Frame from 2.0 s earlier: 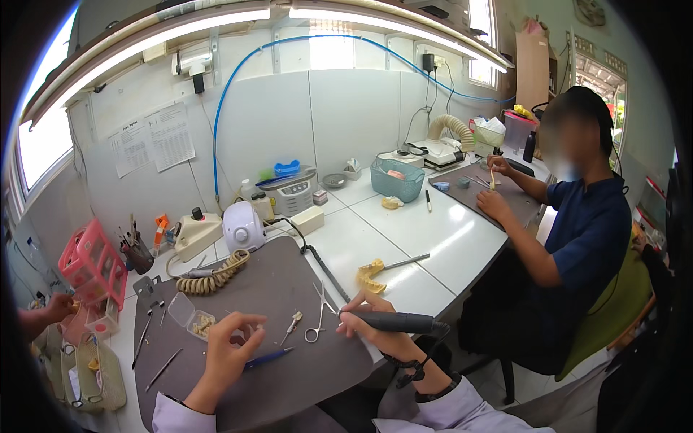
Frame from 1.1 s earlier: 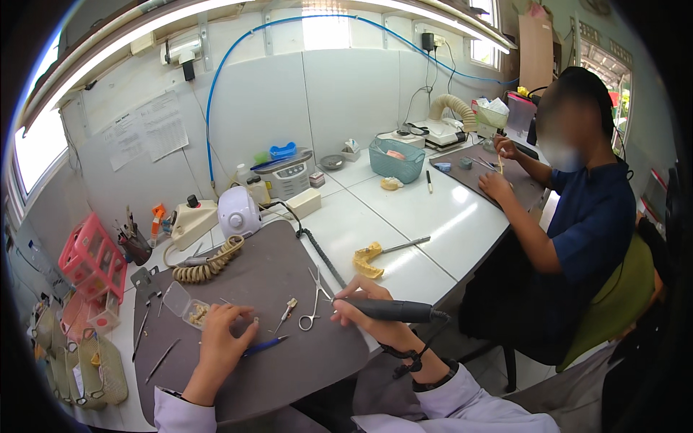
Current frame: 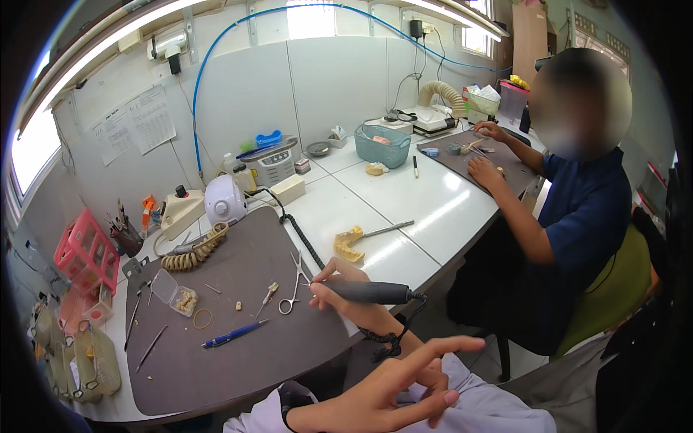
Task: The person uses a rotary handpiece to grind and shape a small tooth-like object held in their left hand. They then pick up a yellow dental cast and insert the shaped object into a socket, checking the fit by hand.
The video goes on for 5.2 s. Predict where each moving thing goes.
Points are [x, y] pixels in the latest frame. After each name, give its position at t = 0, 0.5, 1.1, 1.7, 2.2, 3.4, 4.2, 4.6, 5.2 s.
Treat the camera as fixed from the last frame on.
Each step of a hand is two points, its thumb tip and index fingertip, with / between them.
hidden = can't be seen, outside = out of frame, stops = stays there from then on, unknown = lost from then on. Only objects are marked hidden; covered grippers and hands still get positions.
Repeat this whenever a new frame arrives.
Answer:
black rotary handpiece: [366, 292] [363, 294] [365, 296] [370, 296] [367, 296] [365, 300] [384, 295] [376, 296] [370, 294]
left hand: [456, 409]/[480, 344] [446, 400]/[477, 310] [429, 395]/[452, 308] [440, 408]/[477, 322] [435, 398]/[470, 316] [477, 378]/[494, 316] [454, 399]/[479, 353] [370, 393]/[385, 358] [231, 322]/[227, 308]
right hand: [313, 289]/[319, 286] [310, 289]/[316, 286] [314, 289]/[319, 285] [319, 285]/[324, 284] [316, 287]/[321, 286] [312, 292]/[318, 290] [329, 288]/[335, 285] [322, 291]/[326, 286] [324, 290]/[329, 284]

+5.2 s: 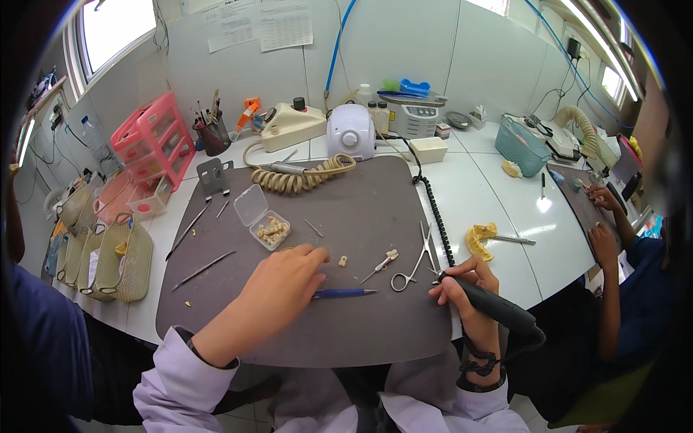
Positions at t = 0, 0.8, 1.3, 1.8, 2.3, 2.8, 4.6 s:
black rotary handpiece: [489, 304] [491, 309] [500, 339] [491, 335] [490, 335] [488, 331] [496, 328]
small ivory tooth-like piece: [343, 261] [355, 264] [425, 299] stops
left hand: [323, 276]/[324, 259] [352, 271]/[357, 256] [415, 310]/[429, 288] [410, 311]/[420, 287] [414, 308]/[416, 283] stops
right hand: [446, 280]/[451, 275] [451, 279]/[457, 272] [468, 321]/[475, 309] [453, 317]/[459, 307] [454, 321]/[458, 306] [455, 321]/[458, 307] [471, 309]/[470, 299]

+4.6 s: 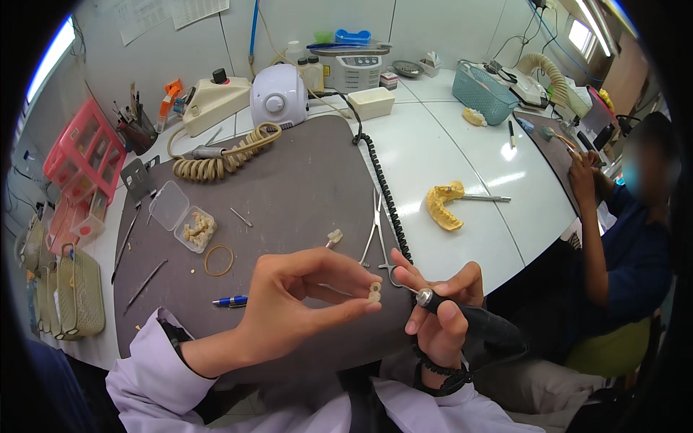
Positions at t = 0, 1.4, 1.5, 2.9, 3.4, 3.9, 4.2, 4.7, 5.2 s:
black rotary handpiece: [476, 324] [462, 330] [460, 337] [458, 335] [464, 335] stops
left hand: [364, 308]/[363, 279] [362, 284]/[372, 270] [365, 286]/[371, 271] unknown
right hand: [442, 303]/[440, 288] [424, 303]/[435, 289] [419, 306]/[431, 293] [410, 309]/[419, 299] [420, 308]/[428, 296] [415, 305]/[424, 296] [413, 305]/[422, 298] [421, 303]/[429, 295] [414, 303]/[423, 294]

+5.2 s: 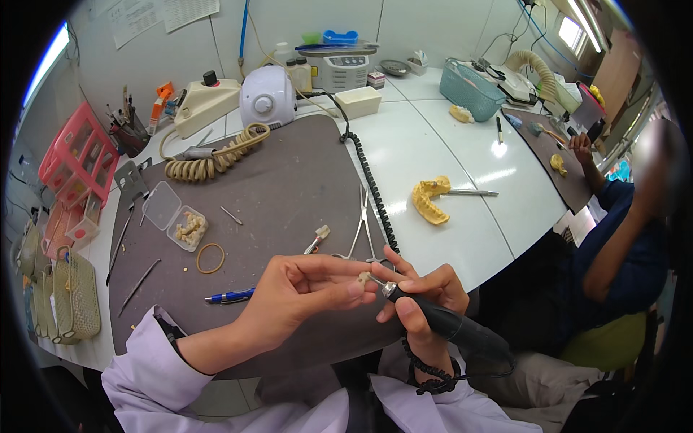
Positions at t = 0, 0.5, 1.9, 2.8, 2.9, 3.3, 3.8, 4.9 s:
left hand: [359, 287]/[368, 267] [357, 286]/[367, 266] [361, 302]/[358, 276] [360, 299]/[364, 274] stops
right hand: [400, 296]/[408, 287] [402, 295]/[409, 285] [412, 304]/[423, 291] [413, 301]/[422, 287] [413, 301]/[422, 286] [408, 301]/[417, 289] [407, 297]/[413, 286] [405, 297]/[413, 286]

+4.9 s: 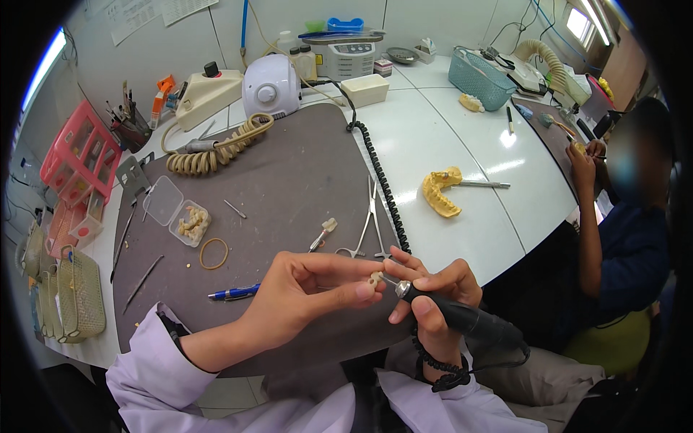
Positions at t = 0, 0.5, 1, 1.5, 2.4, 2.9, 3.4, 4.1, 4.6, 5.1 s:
right hand: [415, 294]/[424, 283] [425, 293]/[431, 282] [415, 305]/[424, 291] [416, 304]/[424, 293] [442, 289]/[447, 275] [414, 308]/[426, 292] [408, 307]/[419, 293] [418, 309]/[430, 295] stops

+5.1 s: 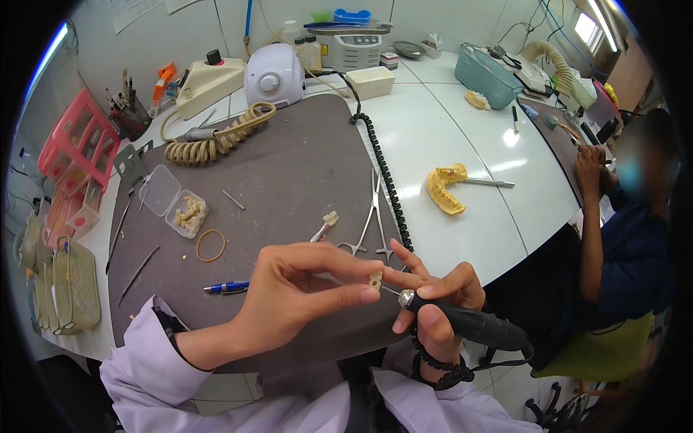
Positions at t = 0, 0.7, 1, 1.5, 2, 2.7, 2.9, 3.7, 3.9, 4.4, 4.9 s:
small ivory tooth-like piece: [376, 280] [374, 280] [374, 279] [367, 284] [365, 279] [368, 279] [368, 276] [368, 274] [368, 275] [368, 271] [371, 267]
left hand: [366, 297]/[374, 264] [362, 296]/[371, 269] [364, 295]/[370, 268] [367, 299]/[356, 274] [369, 293]/[357, 270] [368, 292]/[368, 269] [367, 291]/[369, 266] [369, 290]/[358, 272] [367, 291]/[355, 274] [369, 285]/[364, 266] [369, 284]/[375, 258]

